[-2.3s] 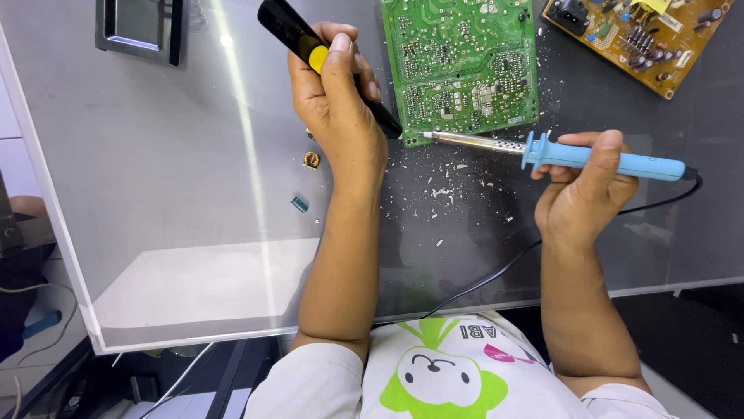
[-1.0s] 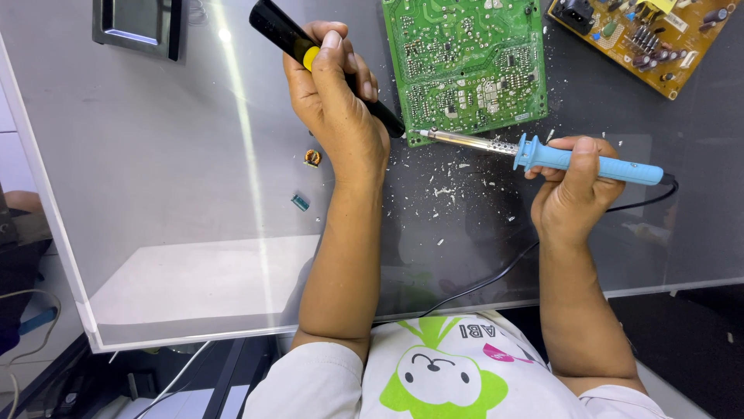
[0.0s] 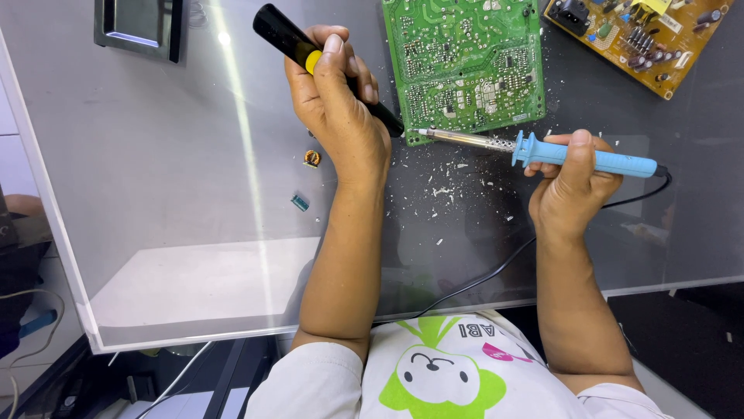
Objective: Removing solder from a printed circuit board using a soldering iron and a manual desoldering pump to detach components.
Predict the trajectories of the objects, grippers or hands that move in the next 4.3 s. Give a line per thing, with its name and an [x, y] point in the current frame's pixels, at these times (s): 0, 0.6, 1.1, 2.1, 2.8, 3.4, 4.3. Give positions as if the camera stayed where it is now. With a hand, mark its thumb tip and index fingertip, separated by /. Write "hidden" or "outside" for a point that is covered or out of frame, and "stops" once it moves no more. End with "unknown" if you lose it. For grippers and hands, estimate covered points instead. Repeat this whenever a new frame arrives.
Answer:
blue-handled soldering iron: [542, 151] [535, 153] [558, 156] [557, 162] [586, 154] [628, 123] [569, 117]
black and yellow desoldering pump: [329, 71] [301, 71] [321, 68] [359, 65] [407, 49] [382, 122] [356, 116]
green circuit board: [464, 58] [457, 56] [459, 53] [466, 54] [481, 54] [462, 44] [458, 55]
left hand: [332, 47]/[340, 42] [300, 43]/[305, 36] [328, 42]/[329, 31] [387, 52]/[380, 27] [441, 56]/[425, 6] [413, 136]/[407, 23] [395, 119]/[384, 82]
right hand: [580, 135]/[552, 146] [575, 138]/[547, 145] [606, 140]/[568, 151] [602, 147]/[564, 154] [642, 150]/[602, 151] [692, 119]/[642, 120] [618, 97]/[580, 112]

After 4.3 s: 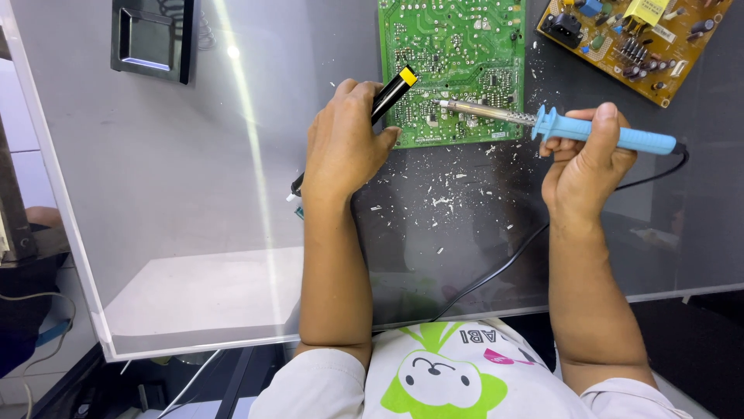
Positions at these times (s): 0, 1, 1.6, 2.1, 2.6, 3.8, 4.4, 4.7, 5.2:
blue-handled soldering iron: [563, 127] [599, 117] [613, 79] [611, 86] [625, 106] [627, 135] [631, 128] [631, 131] [632, 138]
black and yellow desoldering pump: [355, 130] [378, 66] [367, 64] [371, 64] [372, 63] [381, 65] [379, 64] [382, 74] [412, 75]
left hand: [393, 133]/[381, 97] [412, 67]/[373, 11] [394, 57]/[328, 5] [399, 62]/[330, 5] [400, 60]/[327, 4] [410, 64]/[349, 3] [408, 65]/[344, 7] [414, 61]/[343, 13] [442, 66]/[381, 16]
right hand: [609, 107]/[573, 122] [607, 96]/[615, 109] [649, 64]/[621, 79] [624, 70]/[613, 78] [647, 94]/[631, 104] [624, 107]/[635, 129] [624, 96]/[633, 132] [624, 103]/[634, 133] [624, 109]/[629, 135]

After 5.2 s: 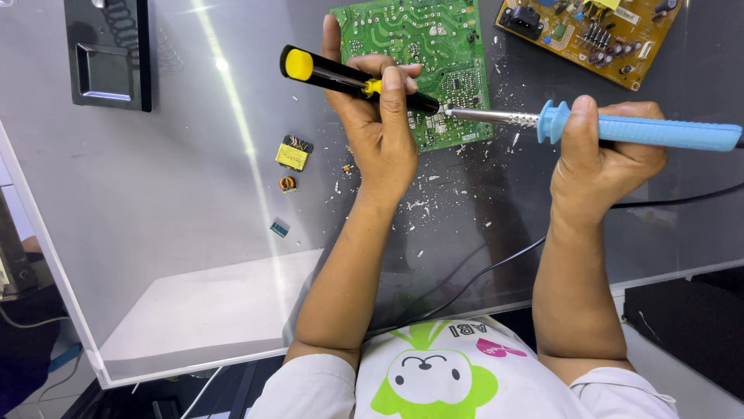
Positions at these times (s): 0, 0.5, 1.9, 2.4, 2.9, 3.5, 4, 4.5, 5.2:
blue-handled soldering iron: [595, 127] [609, 132] [584, 146] [576, 145] [574, 144] [566, 155] [570, 148] [580, 157] [555, 182]
black and yellow desoldering pump: [363, 85] [384, 96] [295, 110] [304, 113] [307, 110] [352, 68] [369, 67] [320, 94] [250, 102]
left hand: [389, 73]/[325, 29] [411, 83]/[372, 37] [254, 102]/[297, 90] [277, 104]/[312, 88] [324, 93]/[310, 77] [382, 64]/[343, 18] [401, 63]/[370, 18] [217, 141]/[358, 103] [198, 85]/[263, 92]
right hand: [584, 99]/[593, 124] [640, 117]/[613, 126] [589, 133]/[584, 137] [563, 129]/[570, 133] [554, 132]/[574, 127] [545, 144]/[565, 143] [554, 140]/[568, 134] [583, 148]/[583, 147] [547, 175]/[560, 169]

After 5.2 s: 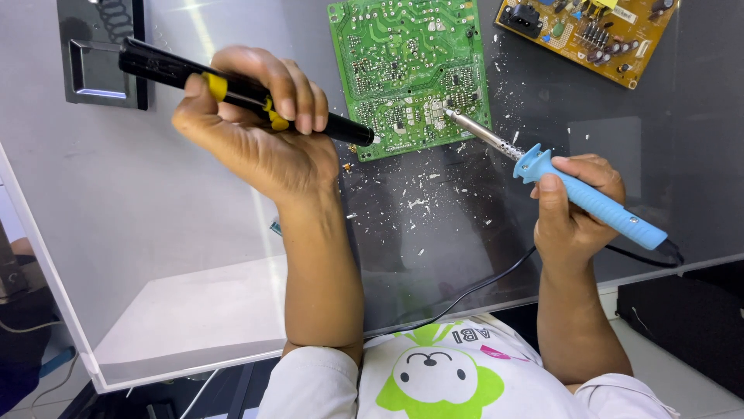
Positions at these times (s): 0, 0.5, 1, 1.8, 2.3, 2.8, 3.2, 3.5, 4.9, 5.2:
blue-handled soldering iron: [556, 179] [549, 181] [549, 181] [568, 151] [585, 128] [585, 143] [610, 160] [601, 154] [529, 133] [527, 147]
black and yellow desoldering pump: [253, 98] [291, 89] [321, 89] [350, 53] [352, 53] [379, 58] [373, 64] [296, 110] [268, 62] [255, 67]
green circuit board: [410, 74] [410, 74] [413, 72] [412, 71] [412, 71] [415, 69] [425, 74] [432, 71] [405, 72] [404, 74]
left hand: [200, 80]/[267, 88] [260, 79]/[291, 67] [310, 75]/[331, 63] [369, 37]/[350, 12] [378, 43]/[346, 6] [409, 49]/[380, 9] [401, 55]/[387, 21] [184, 158]/[336, 145] [277, 42]/[261, 12] [264, 41]/[246, 14]
right hand: [548, 172]/[560, 166] [541, 177]/[551, 169] [542, 174]/[552, 169] [548, 123]/[565, 144] [563, 101]/[583, 122] [582, 123]/[588, 138] [618, 141]/[624, 158] [609, 139]/[613, 149] [557, 129]/[539, 133] [549, 137]/[534, 142]

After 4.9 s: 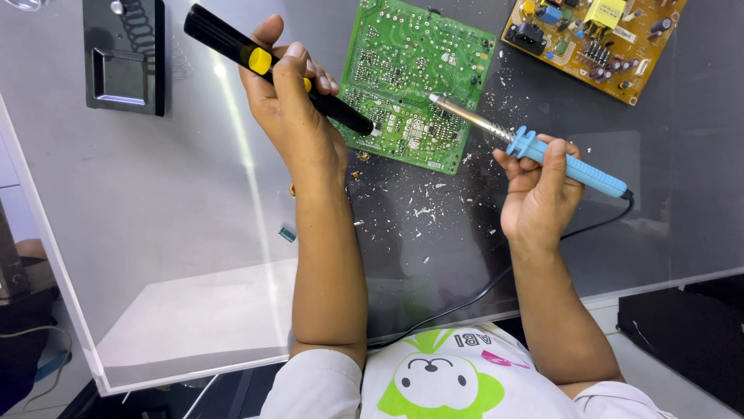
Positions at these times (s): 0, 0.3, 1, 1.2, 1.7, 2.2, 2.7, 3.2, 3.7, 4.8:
blue-handled soldering iron: [532, 147] [531, 160] [530, 162] [527, 165] [518, 181] [536, 170] [546, 182] [548, 193] [521, 199] [555, 185]
black and yellow desoldering pump: [285, 74] [272, 79] [283, 80] [289, 81] [309, 76] [344, 69] [285, 95] [240, 112] [247, 79] [307, 72]
left hand: [295, 56]/[280, 28] [282, 55]/[266, 29] [284, 56]/[273, 30] [290, 55]/[281, 33] [320, 54]/[304, 29] [374, 56]/[341, 16] [176, 126]/[317, 100] [194, 94]/[201, 54] [249, 70]/[215, 30] [277, 52]/[278, 48]
right hand: [560, 143]/[542, 146] [552, 150]/[537, 155] [540, 155]/[537, 157] [530, 157]/[534, 159] [516, 174]/[526, 172] [550, 164]/[545, 164] [570, 178]/[556, 181] [567, 193]/[561, 188] [521, 207]/[530, 188] [574, 186]/[564, 177]

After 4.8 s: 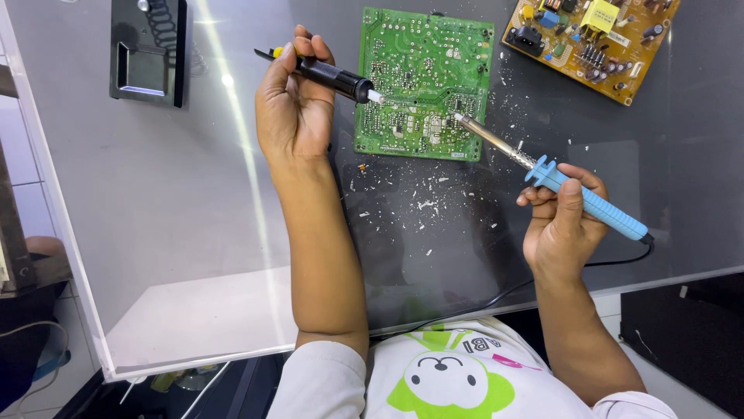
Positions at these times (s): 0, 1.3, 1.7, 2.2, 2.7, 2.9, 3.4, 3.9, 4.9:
blue-handled soldering iron: [555, 179] [538, 172] [538, 160] [552, 161] [543, 160] [542, 161] [542, 167] [522, 174] [539, 142]
black and yellow desoldering pump: [319, 71] [277, 50] [340, 85] [345, 93] [348, 95] [348, 95] [349, 97] [350, 96] [350, 46]
left hand: [291, 51]/[292, 48] [293, 41]/[248, 10] [349, 76]/[356, 77] [368, 91]/[356, 74] [371, 97]/[359, 75] [370, 97]/[358, 79] [370, 97]/[358, 82] [370, 97]/[357, 75] [370, 38]/[356, 10]
right hand: [573, 179]/[563, 172] [554, 165]/[545, 165] [560, 153]/[545, 153] [581, 148]/[558, 156] [569, 147]/[550, 154] [562, 149]/[548, 154] [535, 154]/[541, 154] [507, 150]/[519, 156] [511, 119]/[520, 129]

